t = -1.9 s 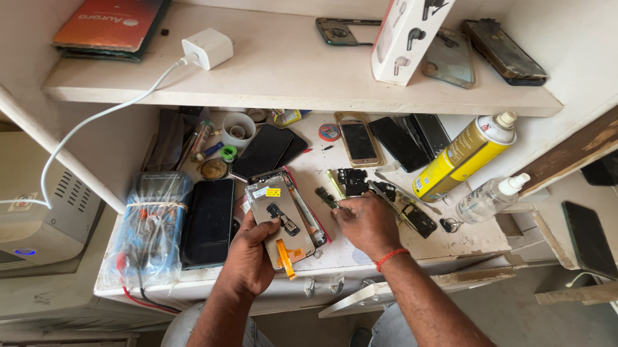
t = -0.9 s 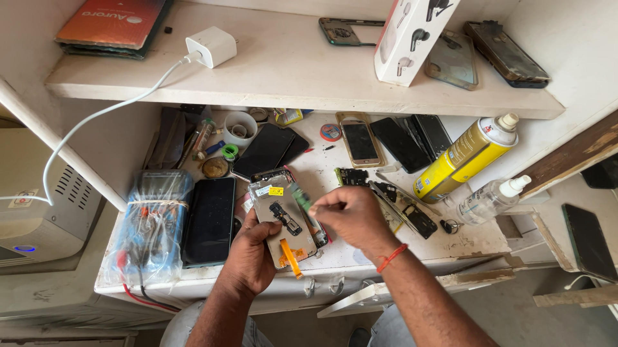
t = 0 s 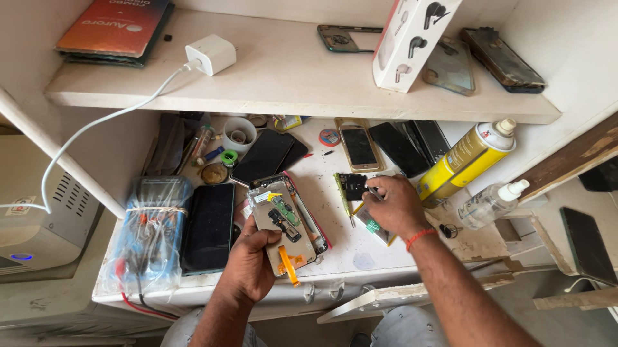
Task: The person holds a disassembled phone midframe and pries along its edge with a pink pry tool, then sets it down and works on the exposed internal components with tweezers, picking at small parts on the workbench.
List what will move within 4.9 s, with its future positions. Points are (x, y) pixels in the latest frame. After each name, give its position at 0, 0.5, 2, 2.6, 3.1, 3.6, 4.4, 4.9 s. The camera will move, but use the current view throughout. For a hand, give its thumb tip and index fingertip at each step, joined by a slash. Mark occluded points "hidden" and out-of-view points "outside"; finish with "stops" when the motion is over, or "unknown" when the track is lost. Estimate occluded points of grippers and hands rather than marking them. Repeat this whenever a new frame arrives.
small green circuit board: (286, 211) (285, 211) (283, 212) (283, 213) (284, 213) (279, 208) (275, 205) (275, 204)
black motherboard cover plate: (353, 185) (353, 185) (343, 187) (342, 188) (343, 188) (304, 206) (280, 229) (279, 228)
yellow-green precision screwdriver: (344, 198) (339, 188) (312, 210) stops
left hand: (276, 236)/(277, 204) (276, 234)/(279, 205) (272, 234)/(277, 209) (272, 234)/(278, 209) (271, 236)/(277, 211) (253, 214)/(279, 207) (264, 217)/(277, 207) (263, 217)/(276, 207)
right hand: (366, 195)/(369, 185) (342, 208)/(355, 212) (349, 198)/(354, 181) (347, 200)/(359, 182) (358, 186)/(359, 182) (326, 199)/(323, 194) (312, 199)/(310, 192) (349, 207)/(348, 204)

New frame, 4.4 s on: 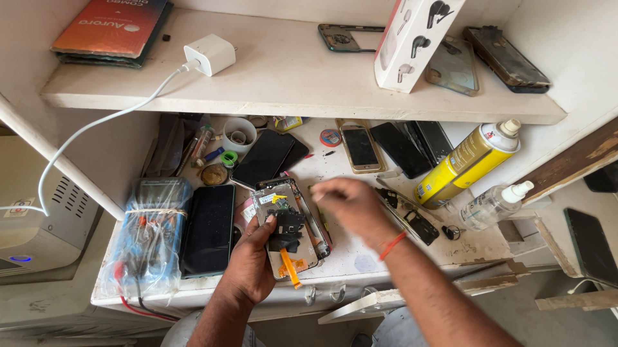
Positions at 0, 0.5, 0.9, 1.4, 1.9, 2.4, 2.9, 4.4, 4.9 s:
left hand: (271, 218)/(283, 207) (270, 218)/(282, 208) (268, 220)/(281, 209) (268, 218)/(281, 208) (268, 217)/(282, 208) (256, 207)/(288, 203) (237, 205)/(277, 197) (257, 214)/(291, 213) (256, 218)/(287, 211)
right hand: (318, 199)/(316, 193) (355, 207)/(354, 204) (339, 209)/(341, 210) (351, 194)/(351, 197) (343, 190)/(347, 191) (336, 188)/(343, 187) (331, 189)/(336, 186) (288, 199)/(280, 197) (302, 195)/(297, 190)

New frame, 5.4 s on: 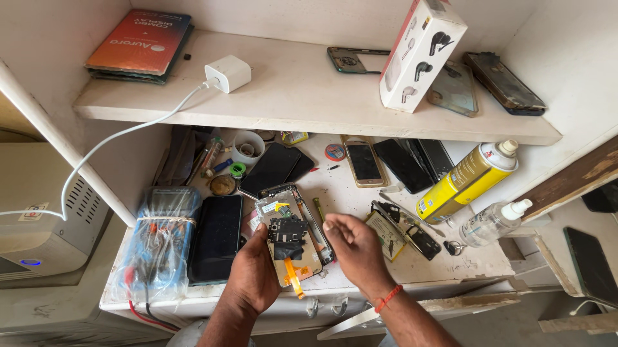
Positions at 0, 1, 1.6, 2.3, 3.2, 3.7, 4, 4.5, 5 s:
gold smartphone in clear case: (364, 162) (364, 162) (361, 159) (331, 178) (356, 168) (366, 172) (378, 165) (357, 167) (357, 167)
right hand: (325, 227)/(325, 219) (344, 202)/(350, 193) (354, 180)/(371, 164) (341, 206)/(350, 189) (350, 192)/(365, 175) (363, 191)/(381, 174) (376, 181)/(395, 165) (357, 191)/(375, 170) (352, 192)/(370, 175)

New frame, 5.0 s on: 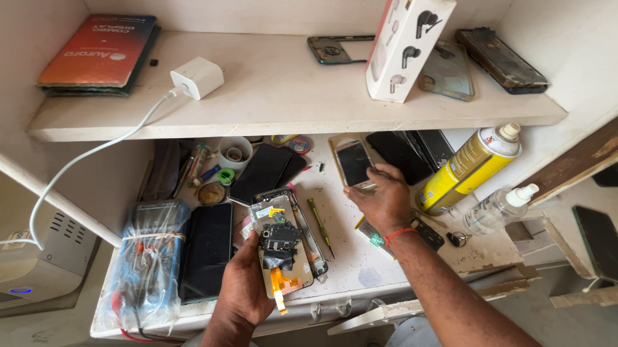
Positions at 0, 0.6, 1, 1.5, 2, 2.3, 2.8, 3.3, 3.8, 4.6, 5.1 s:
disassembled phone midframe and display with orange flex cable: (285, 244) (284, 244) (280, 243) (279, 241) (281, 240) (281, 239) (281, 241) (281, 239) (280, 237) (297, 232) (333, 215)
black motherboard cover plate: (279, 245) (279, 245) (275, 244) (273, 244) (274, 243) (275, 243) (275, 243) (275, 243) (274, 241) (290, 231) (330, 215)
gold smartphone in clear case: (354, 163) (349, 159) (292, 173) (277, 175) stops
left hand: (253, 234)/(282, 228) (253, 234)/(281, 226) (247, 236)/(273, 226) (246, 237)/(270, 226) (248, 231)/(274, 222) (249, 231)/(276, 224) (248, 234)/(274, 224) (248, 231)/(275, 223) (247, 232)/(274, 222) (265, 223)/(292, 212) (302, 204)/(329, 199)
right hand: (351, 190)/(369, 170) (358, 179)/(361, 169) (311, 191)/(312, 180) (336, 194)/(328, 184) (326, 177)/(339, 156) (340, 169)/(366, 152) (325, 172)/(341, 151) (348, 155)/(371, 142) (314, 167)/(322, 148) (342, 218)/(318, 222) (348, 227)/(347, 208)

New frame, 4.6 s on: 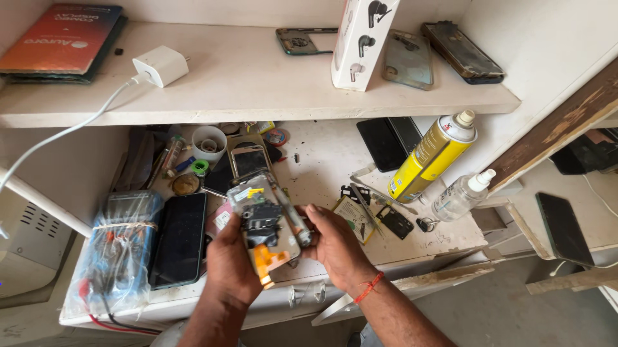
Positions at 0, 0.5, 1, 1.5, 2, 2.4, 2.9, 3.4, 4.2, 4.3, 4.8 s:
disassembled phone midframe and display with orange flex cable: (268, 222) (304, 205) (339, 153) (335, 144) (326, 147) (325, 149) (324, 143) (337, 138) (339, 139) (338, 136) (335, 135)
black motherboard cover plate: (262, 222) (301, 206) (338, 148) (330, 136) (318, 142) (314, 144) (312, 142) (329, 137) stops
left hand: (237, 214)/(264, 204) (275, 195)/(301, 191) (290, 237)/(279, 205) (285, 257)/(269, 219) (282, 253)/(267, 241) (282, 253)/(267, 238) (281, 253)/(270, 235) stops
right hand: (311, 207)/(290, 212) (318, 216)/(319, 199) (352, 160)/(353, 152) (340, 140)/(341, 139) (330, 146)/(351, 145) (321, 150)/(351, 142) (307, 159)/(322, 131) (327, 151)/(343, 130) (324, 151)/(350, 130) (324, 150)/(341, 124) (319, 160)/(319, 161)

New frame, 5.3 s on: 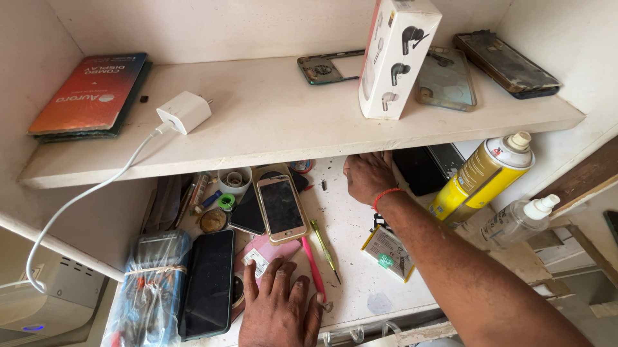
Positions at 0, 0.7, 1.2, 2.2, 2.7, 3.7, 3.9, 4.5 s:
black motherboard cover plate: (363, 165) (368, 166) (368, 166) (368, 166) (368, 166) (367, 163) (372, 161) (398, 156)
left hand: (319, 298)/(304, 275) (316, 302)/(304, 277) (306, 303)/(298, 279) (306, 300)/(292, 274) stops
right hand: (352, 174)/(348, 173) (368, 196)/(364, 193) (335, 285)/(334, 267) (331, 289)/(333, 274) (340, 260)/(340, 252) (360, 172)/(371, 151) (363, 170)/(374, 150) (389, 164)/(414, 155)

